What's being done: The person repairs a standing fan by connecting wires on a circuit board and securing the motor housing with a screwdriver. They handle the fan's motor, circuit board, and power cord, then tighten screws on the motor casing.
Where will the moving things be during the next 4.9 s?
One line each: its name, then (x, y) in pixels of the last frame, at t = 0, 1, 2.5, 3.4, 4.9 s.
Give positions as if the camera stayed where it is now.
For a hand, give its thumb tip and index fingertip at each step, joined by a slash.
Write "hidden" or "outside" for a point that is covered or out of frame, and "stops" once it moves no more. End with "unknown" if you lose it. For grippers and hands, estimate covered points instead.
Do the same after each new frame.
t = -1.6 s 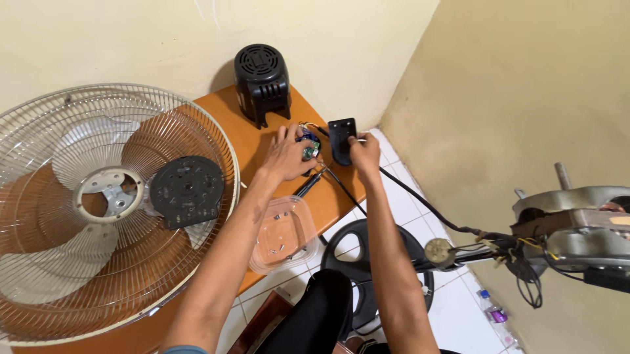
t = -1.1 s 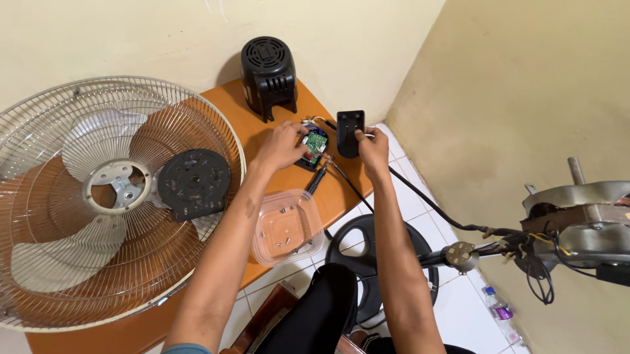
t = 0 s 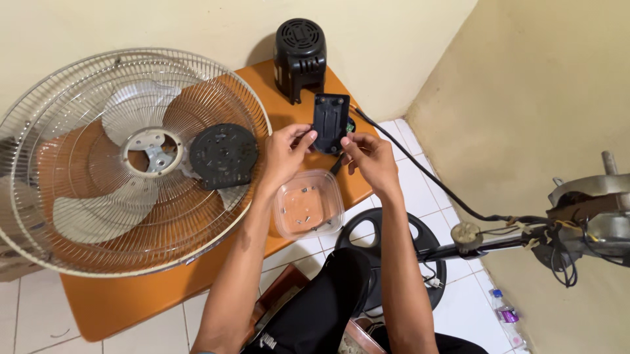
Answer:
black plastic switch box cover: (330, 122) (307, 124) (295, 119) stops
green circuit board in black housing: (349, 128) (331, 138) (333, 123) stops
black-handled screwdriver: (338, 164) (338, 164) (360, 166) (341, 160) (238, 182)
clear plastic container of screws: (307, 204) (307, 204) (307, 204) (307, 204) (277, 178)
black power cord with white plug: (429, 269) (429, 269) (392, 178) (385, 177) (327, 177)
left hand: (314, 135)/(311, 127) (284, 128)/(289, 124) (366, 197)/(369, 175) (356, 187)/(361, 174) (250, 204)/(252, 182)
right hand: (344, 140)/(343, 140) (339, 146)/(344, 139) (397, 188)/(391, 185) (382, 179)/(387, 179) (328, 170)/(324, 172)

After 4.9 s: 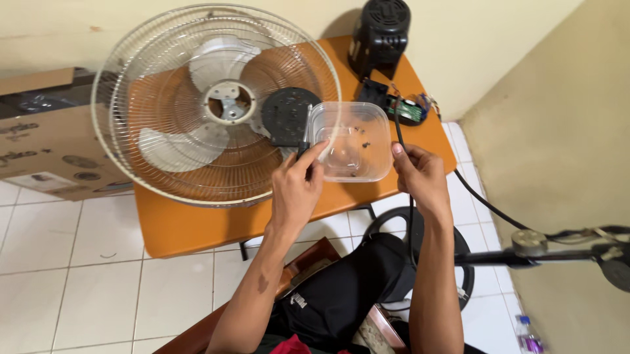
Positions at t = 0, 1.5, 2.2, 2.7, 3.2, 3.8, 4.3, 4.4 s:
black-handled screwdriver: (305, 141) (305, 142) (375, 125) (339, 80) (393, 162) (387, 127) (353, 105) (368, 123)
clear plastic container of screws: (348, 142) (259, 131) stops
black power cord with white plug: (402, 148) (359, 149) (398, 174) (405, 150) (419, 114) (419, 143) (436, 127) (460, 114)
left hand: (317, 162)/(324, 141) (323, 144)/(310, 98) (396, 140)/(394, 119) (370, 83)/(351, 64) (421, 186)/(416, 169) (415, 141)/(412, 142) (389, 113)/(387, 123) (401, 139)/(394, 142)
right hand: (396, 146)/(387, 149) (357, 122)/(364, 114) (395, 131)/(410, 123) (422, 197)/(413, 202) (429, 141)/(425, 141) (412, 185)/(415, 176) (465, 192)/(449, 204) (477, 183)/(459, 198)

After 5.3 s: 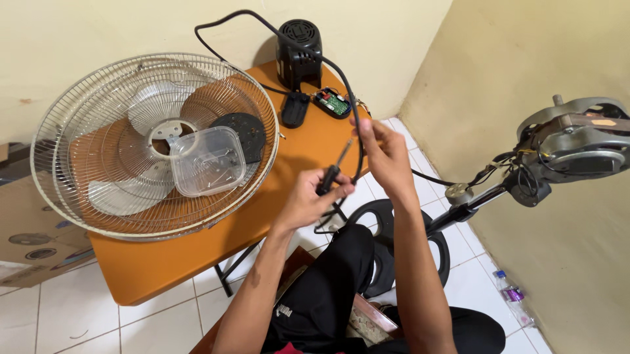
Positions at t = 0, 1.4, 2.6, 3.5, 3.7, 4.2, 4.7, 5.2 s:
black-handled screwdriver: (333, 172) (59, 87) (60, 135) (189, 107) (241, 105) (418, 190) (576, 220) (567, 207)
black power cord with white plug: (349, 93) (164, 150) (38, 90) (310, 80) stops
metal fan motor on stand: (579, 140) (579, 140) (579, 140) (579, 140) (579, 140) (579, 140) (579, 140) (555, 126)
left hand: (351, 189)/(348, 186) (100, 81)/(110, 85) (59, 151)/(47, 125) (189, 125)/(178, 98) (242, 124)/(233, 90) (399, 168)/(405, 145) (473, 146)/(477, 117) (491, 133)/(502, 111)
right hand: (363, 126)/(353, 125) (342, 138)/(342, 136) (158, 103)/(159, 94) (195, 117)/(191, 109) (241, 108)/(241, 99) (418, 194)/(411, 182) (543, 200)/(554, 191) (558, 188)/(553, 171)

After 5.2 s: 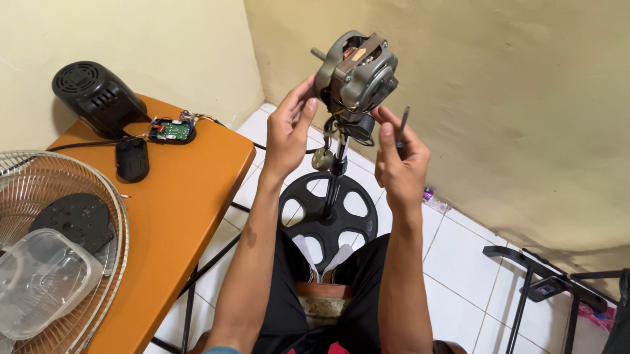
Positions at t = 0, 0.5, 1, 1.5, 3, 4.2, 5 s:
black-handled screwdriver: (401, 136) (421, 135) (424, 125) (421, 130) (414, 117) (407, 125) (404, 125)
metal fan motor on stand: (356, 72) (376, 83) (371, 84) (374, 84) (367, 81) (376, 84) (373, 83)
small black capacitor with wires: (384, 90) (384, 90) (384, 90) (384, 90) (384, 90) (341, 92) (336, 86)
left hand: (315, 101)/(316, 76) (354, 130)/(342, 105) (361, 132)/(349, 117) (358, 131)/(346, 115) (313, 104)/(309, 73) (344, 102)/(341, 81) (333, 93)/(331, 73)
right hand: (385, 125)/(378, 110) (385, 126)/(398, 117) (394, 117)/(400, 108) (391, 120)/(397, 114) (388, 106)/(393, 89) (384, 115)/(388, 103) (380, 113)/(385, 103)

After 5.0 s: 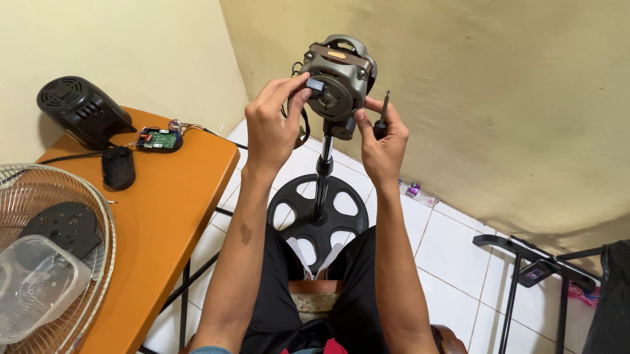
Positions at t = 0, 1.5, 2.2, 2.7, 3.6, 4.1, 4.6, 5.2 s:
black-handled screwdriver: (382, 120) (346, 137) (357, 129) (360, 125) (367, 114) stops
metal fan motor on stand: (338, 76) (341, 78) (342, 75) (346, 74) (349, 67) (349, 66) stops
small black capacitor with wires: (313, 86) (326, 92) (335, 92) (339, 90) hidden hidden (333, 81) (331, 81)
left hand: (310, 92)/(306, 73) (323, 98)/(321, 82) (335, 98)/(330, 86) (338, 96)/(333, 84) (337, 97)/(356, 72) (339, 98)/(353, 73) (343, 92)/(350, 74) (338, 86)/(341, 72)
right hand: (358, 110)/(362, 100) (344, 135)/(329, 147) (357, 125)/(341, 134) (353, 137)/(364, 143) (368, 124)/(376, 122) (365, 126)/(381, 105) (359, 124)/(369, 108) (363, 120)/(373, 106)

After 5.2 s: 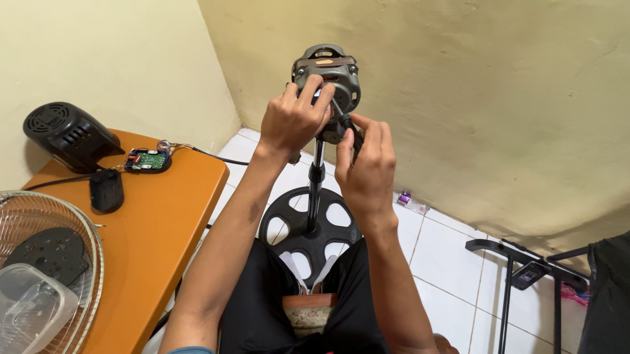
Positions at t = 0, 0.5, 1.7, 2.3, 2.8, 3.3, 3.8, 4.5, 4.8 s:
black-handled screwdriver: (346, 122) (343, 122) (336, 117) (309, 126) (306, 136) (317, 130) (320, 131) (318, 126) (322, 120)
small black capacitor with wires: (317, 94) (316, 94) (267, 113) (286, 131) (290, 132) (291, 138) (291, 137) (296, 134) (296, 131)
left hand: (323, 98)/(324, 86) (323, 98)/(323, 87) (279, 109)/(274, 103) (274, 133)/(277, 122) (285, 131)/(286, 120) (290, 133)/(290, 119) (290, 130)/(288, 112) (290, 131)/(294, 117) (286, 127)/(295, 112)
right hand: (347, 130)/(355, 117) (344, 132)/(368, 103) (344, 132)/(336, 118) (298, 138)/(305, 120) (295, 137)/(293, 123) (300, 135)/(297, 124) (301, 133)/(301, 127) (304, 128)/(304, 133) (309, 122)/(307, 126)

